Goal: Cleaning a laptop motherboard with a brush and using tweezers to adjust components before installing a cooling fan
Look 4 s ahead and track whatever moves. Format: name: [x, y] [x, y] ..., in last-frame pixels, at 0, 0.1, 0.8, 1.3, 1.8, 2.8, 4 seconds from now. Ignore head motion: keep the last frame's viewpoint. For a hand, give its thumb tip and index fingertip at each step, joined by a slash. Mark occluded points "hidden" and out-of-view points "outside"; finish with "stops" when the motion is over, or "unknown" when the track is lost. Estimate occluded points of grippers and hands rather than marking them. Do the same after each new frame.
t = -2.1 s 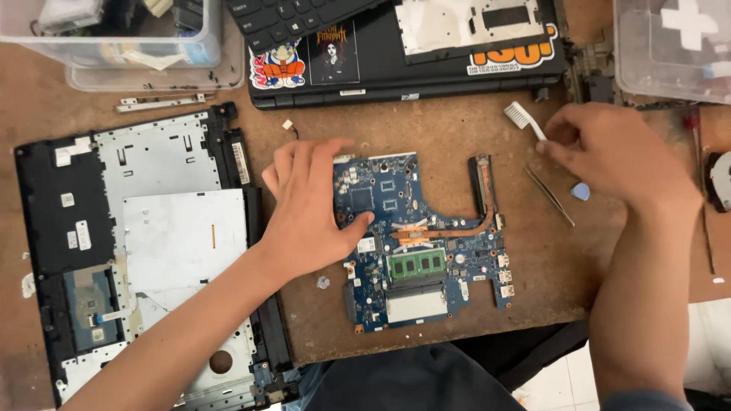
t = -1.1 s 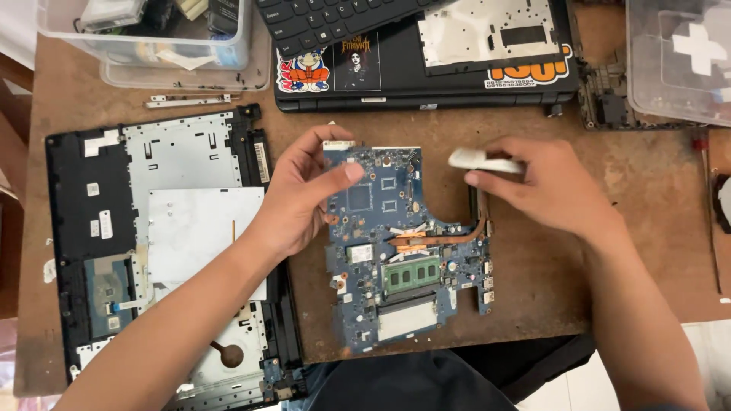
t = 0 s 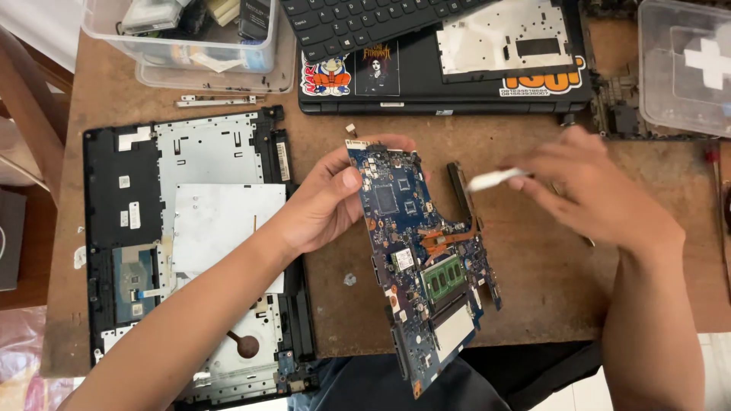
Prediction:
right hand: [514, 192]/[494, 173] [503, 204]/[493, 187] [473, 196]/[510, 177] [482, 185]/[523, 170] [474, 194]/[518, 179] [477, 198]/[521, 181] [474, 198]/[524, 186]

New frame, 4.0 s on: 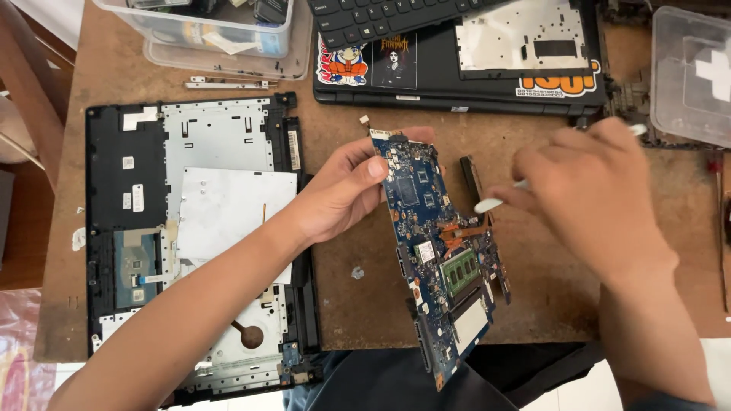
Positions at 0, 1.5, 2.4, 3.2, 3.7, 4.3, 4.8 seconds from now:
blue laptop motherboard: [447, 255] [447, 254] [447, 255] [439, 245] [435, 244] [417, 232] [413, 228]
white toothbrush: [541, 176] [544, 165] [540, 153] [543, 153] [549, 154] [538, 153] [557, 153]
left hand: [385, 165]/[429, 146] [382, 165]/[428, 142] [383, 166]/[426, 146] [376, 145]/[428, 128] [369, 132]/[419, 120] [351, 112]/[415, 115] [369, 136]/[397, 127]
right hand: [489, 194]/[541, 184] [496, 172]/[546, 170] [491, 166]/[537, 154] [504, 159]/[541, 152] [509, 161]/[544, 152] [506, 151]/[537, 149] [528, 149]/[558, 146]

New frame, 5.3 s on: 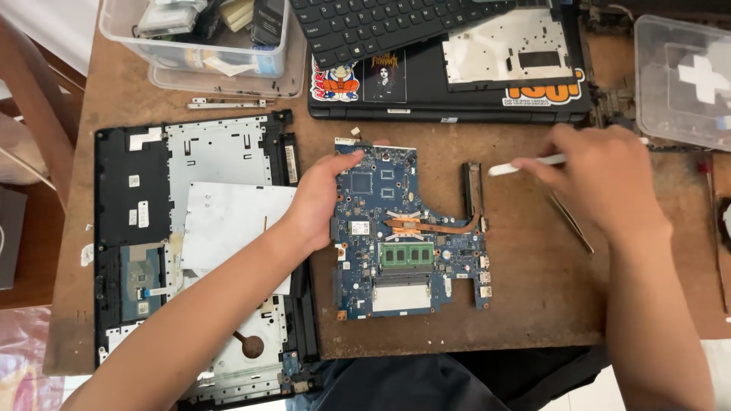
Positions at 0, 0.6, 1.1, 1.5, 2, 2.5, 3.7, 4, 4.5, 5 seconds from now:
blue laptop motherboard: [405, 236] [406, 236] [408, 236] [409, 232] [409, 231] [410, 233] [420, 250] [423, 252] [423, 251] [430, 252]
white toothbrush: [554, 159] [534, 169] [523, 178] [532, 174] [566, 168] [574, 169] [553, 187] [557, 189] [552, 182] [569, 175]
left hand: [360, 155]/[359, 165] [360, 155]/[365, 162] [375, 161]/[335, 136] [387, 152]/[358, 133] [386, 155]/[355, 145] [387, 157]/[356, 142] [467, 244]/[436, 229] [468, 245]/[440, 231] stops
right hand: [518, 166]/[564, 159] [499, 187]/[521, 173] [478, 192]/[488, 163] [492, 184]/[509, 172] [531, 177]/[555, 169] [548, 180]/[564, 177] [538, 198]/[529, 189] [545, 206]/[532, 190] [544, 197]/[530, 189] [554, 190]/[549, 178]

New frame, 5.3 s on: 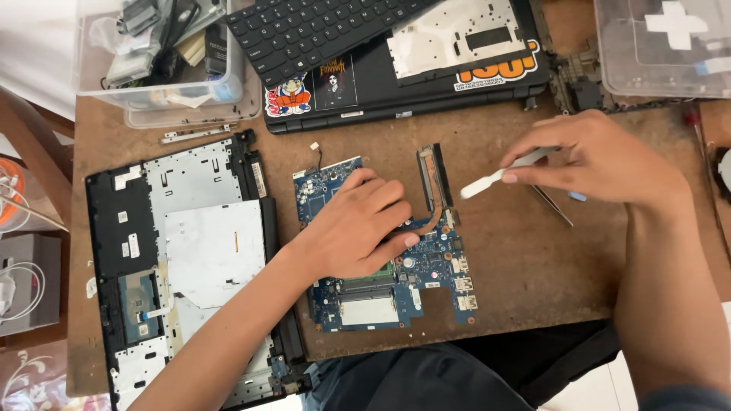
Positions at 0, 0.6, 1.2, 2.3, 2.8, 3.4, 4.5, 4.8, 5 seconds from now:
white toothbrush: [520, 164] [508, 173] [520, 157] [507, 133] [501, 133] [513, 126] [484, 143] [500, 158] [515, 124]
right hand: [507, 181]/[499, 172] [498, 192]/[490, 178] [510, 178]/[504, 163] [489, 147]/[486, 135] [483, 146]/[478, 137] [493, 141]/[489, 132] [470, 153]/[479, 149] [490, 167]/[485, 160] [499, 138]/[497, 125]

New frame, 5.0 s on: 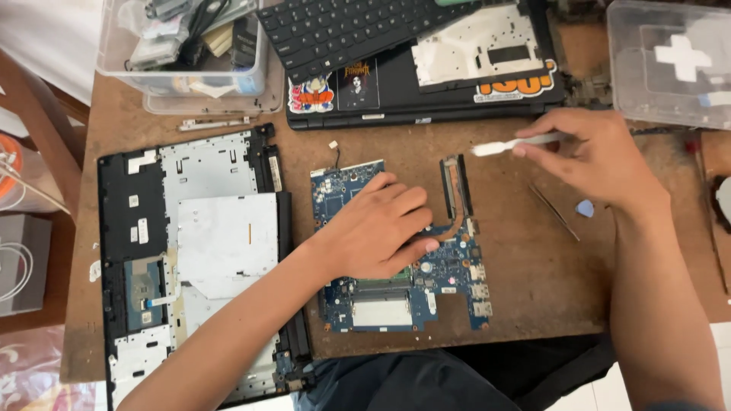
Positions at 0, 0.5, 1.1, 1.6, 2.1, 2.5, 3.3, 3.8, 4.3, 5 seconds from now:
blue laptop motherboard: [394, 250] [393, 250] [393, 249] [395, 251] [394, 251] [391, 244] [469, 262] [441, 258] [435, 258] [419, 262]
white toothbrush: [535, 140] [533, 168] [530, 165] [527, 183] [524, 186] [547, 159] [552, 157] [571, 143] [594, 149] [581, 166]
left hand: [435, 244]/[417, 232] [435, 242]/[416, 230] [434, 241]/[415, 229] [436, 244]/[418, 231] [437, 244]/[417, 232] [433, 239]/[413, 226] [524, 253]/[504, 235] [491, 255]/[465, 240] [483, 256]/[459, 234] [470, 255]/[449, 234]
right hand: [518, 153]/[516, 140] [524, 187]/[517, 176] [518, 186]/[513, 174] [518, 200]/[510, 190] [513, 206]/[507, 197] [533, 167]/[533, 167] [554, 164]/[549, 156] [583, 153]/[574, 146] [592, 167]/[598, 170] [633, 178]/[606, 164]

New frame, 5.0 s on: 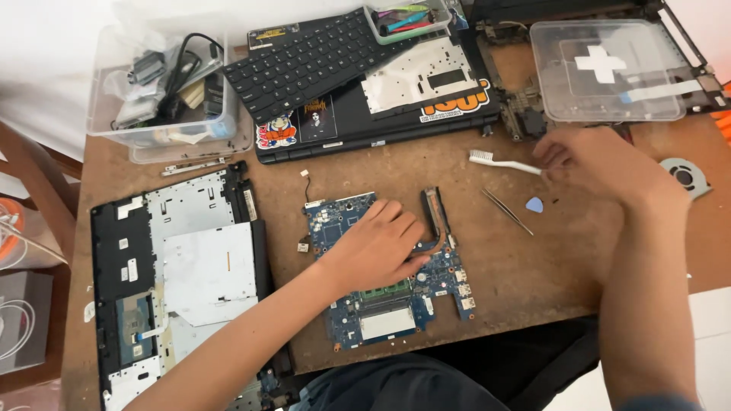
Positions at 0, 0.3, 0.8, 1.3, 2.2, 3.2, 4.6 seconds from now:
blue plastic pry pick: [535, 205] [533, 203] [554, 133] [451, 37] [428, 22] stops
left hand: [427, 258]/[407, 241] [427, 259]/[405, 241] [402, 269]/[391, 241] [386, 268]/[381, 234] stops
right hand: [561, 171]/[538, 162] [541, 212]/[532, 192] [557, 141]/[565, 124] [458, 38]/[456, 28] [554, 205]/[544, 201] [520, 174]/[514, 185] [483, 78]/[479, 78]

